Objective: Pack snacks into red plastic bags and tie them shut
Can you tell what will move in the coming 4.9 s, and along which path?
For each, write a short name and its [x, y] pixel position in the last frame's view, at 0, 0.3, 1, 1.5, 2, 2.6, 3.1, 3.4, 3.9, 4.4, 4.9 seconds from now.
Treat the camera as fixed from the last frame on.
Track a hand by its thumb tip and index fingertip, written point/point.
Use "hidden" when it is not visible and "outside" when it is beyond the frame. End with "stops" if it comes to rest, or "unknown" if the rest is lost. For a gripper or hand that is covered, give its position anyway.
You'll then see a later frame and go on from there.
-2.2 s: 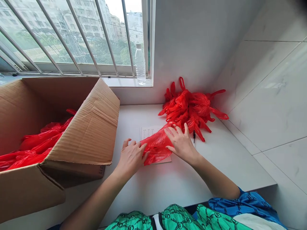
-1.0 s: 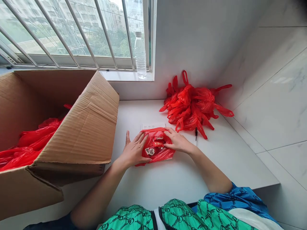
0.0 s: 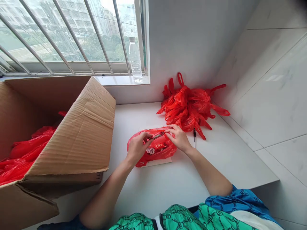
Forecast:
red plastic bag: [153, 148] [153, 148] [153, 148] [152, 148] [156, 144] [156, 143] [156, 141] [153, 135] [154, 141] [153, 145] [152, 146]
left hand: [152, 139]/[152, 138] [155, 141]/[152, 141] [147, 144]/[149, 144] [147, 153]/[147, 149] [145, 143]/[146, 136] [141, 161]/[140, 149] [116, 115]/[116, 113] [113, 99]/[116, 99] [160, 128]/[145, 102] [154, 124]/[157, 114] [151, 117]/[160, 121]
right hand: [168, 133]/[165, 132] [162, 133]/[158, 132] [163, 133]/[163, 139] [166, 150]/[164, 147] [169, 139]/[168, 137] [174, 126]/[175, 127] [194, 98]/[188, 100] [182, 105]/[183, 89] [156, 117]/[147, 114] [165, 113]/[158, 126] [159, 123]/[159, 123]

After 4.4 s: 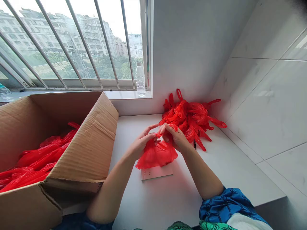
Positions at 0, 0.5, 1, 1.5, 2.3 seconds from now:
left hand: [157, 134]/[159, 126] [154, 128]/[163, 132] [140, 126]/[140, 124] [157, 147]/[156, 140] [158, 159]/[156, 148]
right hand: [167, 125]/[161, 136] [161, 133]/[162, 133] [176, 162]/[179, 164] [167, 160]/[165, 137] [158, 166]/[157, 146]

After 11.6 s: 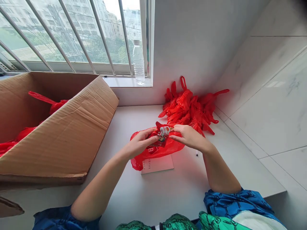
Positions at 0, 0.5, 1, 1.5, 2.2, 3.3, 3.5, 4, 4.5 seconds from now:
red plastic bag: [157, 146] [158, 148] [158, 148] [158, 148] [158, 148] [153, 143] [154, 142] [152, 145] [151, 147]
red and white snack packet: [164, 132] [166, 136] [165, 132] [167, 136] [157, 127] [161, 137] hidden hidden hidden
dark red snack packet with gold lettering: hidden hidden hidden hidden hidden [149, 143] [148, 142] [154, 132] [155, 131]
left hand: [160, 136]/[165, 135] [160, 135]/[161, 132] [156, 129]/[158, 132] [161, 138]/[162, 133] [151, 124]/[153, 124] [139, 156]/[141, 142] [144, 144]/[138, 150] [142, 142]/[141, 136] [152, 134]/[154, 128]
right hand: [171, 135]/[169, 136] [167, 128]/[167, 130] [173, 121]/[176, 126] [170, 126]/[171, 128] [166, 128]/[161, 127] [168, 134]/[167, 130] [154, 140]/[153, 140] [156, 136]/[149, 132] [157, 133]/[152, 129]

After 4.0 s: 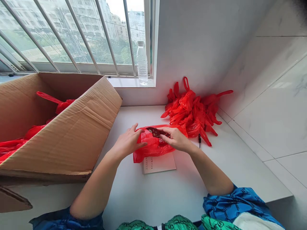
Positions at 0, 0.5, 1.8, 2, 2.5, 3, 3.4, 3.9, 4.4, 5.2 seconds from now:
red plastic bag: [154, 144] [154, 147] [154, 147] [154, 147] [154, 147] [152, 144] [156, 148] [155, 143] [157, 144] [161, 144]
red and white snack packet: hidden hidden [164, 138] [164, 138] [164, 138] [164, 138] [164, 138] [164, 138] [164, 138] [162, 145]
dark red snack packet with gold lettering: [157, 132] [158, 130] [159, 126] [156, 125] [159, 135] [151, 143] [150, 143] [150, 143] [150, 143] hidden
left hand: [145, 142]/[144, 136] [155, 133]/[157, 128] [152, 124]/[153, 121] [155, 129]/[155, 126] [155, 131]/[155, 122] [147, 147]/[139, 149] [146, 158]/[142, 149] [142, 145]/[141, 137] [143, 151]/[138, 153] [153, 142]/[158, 144]
right hand: [159, 136]/[152, 132] [160, 133]/[155, 129] [164, 126]/[160, 129] [164, 126]/[157, 128] [163, 129]/[164, 131] [161, 136]/[158, 133] [163, 157]/[163, 151] [173, 134]/[172, 136] [177, 141]/[179, 140] [189, 133]/[185, 131]

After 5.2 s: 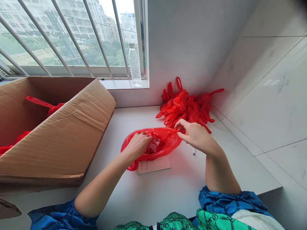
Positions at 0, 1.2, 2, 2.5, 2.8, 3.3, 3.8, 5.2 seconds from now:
red plastic bag: [154, 144] [152, 142] [136, 163] [140, 156] [144, 153] [147, 147] [156, 157] [119, 167]
left hand: [147, 143]/[152, 144] [105, 108]/[98, 92] [142, 141]/[143, 141] [148, 139]/[151, 132] [147, 132]/[151, 127] [134, 119]/[133, 115] [157, 155]/[155, 139] [46, 169]/[57, 131]
right hand: [181, 133]/[177, 131] [178, 103]/[175, 101] [154, 129]/[152, 126] [148, 132]/[144, 132] [153, 137]/[150, 137] [172, 161]/[169, 158] [156, 157]/[152, 136] [130, 149]/[130, 111]

